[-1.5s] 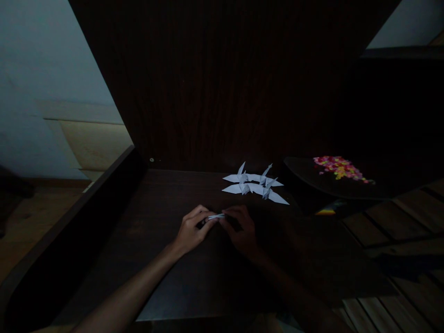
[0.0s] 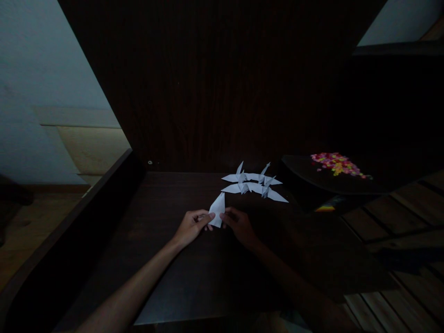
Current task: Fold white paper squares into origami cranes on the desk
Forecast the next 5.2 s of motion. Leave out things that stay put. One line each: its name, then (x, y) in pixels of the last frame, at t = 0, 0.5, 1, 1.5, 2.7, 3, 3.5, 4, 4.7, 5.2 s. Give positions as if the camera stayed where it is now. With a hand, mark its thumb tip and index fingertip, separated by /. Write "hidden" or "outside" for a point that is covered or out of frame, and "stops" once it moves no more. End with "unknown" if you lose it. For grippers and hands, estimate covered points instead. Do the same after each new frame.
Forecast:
left hand: (217, 215)/(216, 222) (216, 218)/(214, 224) (215, 221)/(216, 223) (214, 216)/(208, 209) (215, 220)/(209, 206) (216, 223)/(214, 214) (218, 223)/(215, 216) (214, 219)/(208, 204) (208, 218)/(213, 219) (215, 219)/(209, 212)
right hand: (221, 215)/(220, 218) (221, 218)/(219, 220) (222, 218)/(220, 222) (221, 218)/(218, 216) (218, 225)/(219, 213) (220, 220)/(223, 207) (221, 218)/(222, 214) (220, 221)/(219, 201) (222, 219)/(217, 218) (220, 221)/(226, 207)

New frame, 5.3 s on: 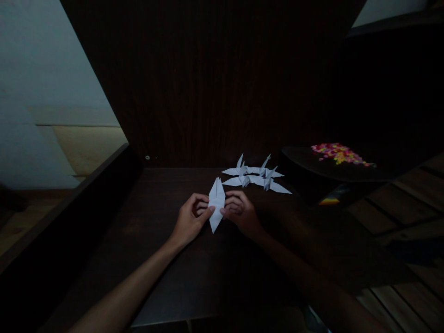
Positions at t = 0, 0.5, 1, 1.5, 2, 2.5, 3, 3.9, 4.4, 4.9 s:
white origami paper crane: (216, 205) (218, 207) (218, 207) (217, 207) (217, 209) (217, 214) (215, 225) (210, 213) (219, 207) (218, 214)
left hand: (215, 208)/(209, 203) (216, 211)/(220, 207) (217, 213)/(213, 196) (213, 209)/(213, 201) (210, 208)/(211, 205) (219, 216)/(218, 212) (222, 225)/(223, 220) (217, 211)/(216, 209) (209, 210)/(213, 207) (218, 212)/(212, 207)
right hand: (221, 212)/(227, 197) (222, 211)/(219, 209) (221, 210)/(225, 194) (222, 211)/(218, 203) (221, 210)/(220, 205) (226, 206)/(226, 199) (224, 209)/(223, 205) (217, 218)/(217, 210) (223, 206)/(226, 204) (220, 213)/(222, 220)

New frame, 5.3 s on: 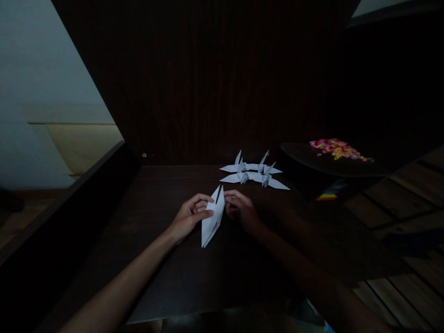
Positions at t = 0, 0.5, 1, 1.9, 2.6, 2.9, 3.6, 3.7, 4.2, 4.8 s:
white origami paper crane: (214, 216) (213, 223) (211, 218) (212, 205) (215, 209) (218, 210) (218, 210) (218, 210) (218, 210) (220, 208)
left hand: (216, 213)/(212, 204) (220, 223)/(217, 212) (219, 218)/(214, 207) (214, 208)/(209, 201) (214, 211)/(212, 201) (216, 214)/(210, 202) (217, 214)/(210, 202) (217, 213)/(211, 202) (218, 212)/(219, 210) (218, 213)/(213, 201)
right hand: (226, 198)/(222, 199) (227, 207)/(226, 203) (225, 202)/(226, 204) (221, 199)/(220, 206) (219, 208)/(215, 198) (220, 211)/(219, 198) (221, 212)/(222, 197) (221, 212)/(222, 197) (222, 209)/(224, 194) (221, 206)/(223, 195)

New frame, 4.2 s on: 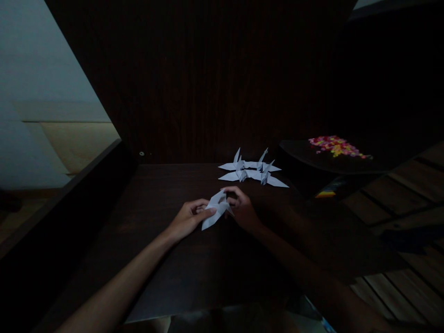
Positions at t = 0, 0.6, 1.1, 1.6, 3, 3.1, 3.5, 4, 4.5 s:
white origami paper crane: (216, 209) (219, 207) (216, 213) (218, 209) (217, 206) (217, 207) (217, 203) (245, 193) (263, 196)
left hand: (217, 210)/(217, 209) (216, 212)/(212, 199) (218, 217)/(216, 205) (216, 214)/(214, 199) (213, 213)/(211, 198) (212, 213)/(211, 199) (209, 204)/(207, 194) (194, 187)/(195, 189) (196, 188)/(196, 189)
right hand: (221, 208)/(223, 193) (220, 205)/(222, 193) (216, 208)/(216, 208) (220, 200)/(220, 203) (222, 197)/(224, 200) (222, 197)/(222, 200) (225, 195)/(225, 198) (255, 191)/(257, 193) (274, 197)/(281, 193)

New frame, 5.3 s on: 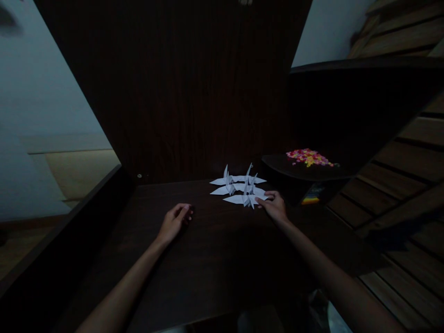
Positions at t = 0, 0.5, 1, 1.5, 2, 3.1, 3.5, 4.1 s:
left hand: (191, 205)/(192, 208) (191, 205)/(191, 208) (190, 221)/(192, 217) (196, 251)/(194, 230) (200, 256)/(197, 231) stops
right hand: (255, 198)/(266, 195) (266, 192)/(272, 193) (272, 207)/(271, 209) (227, 250)/(223, 231) (221, 252)/(218, 229) unknown

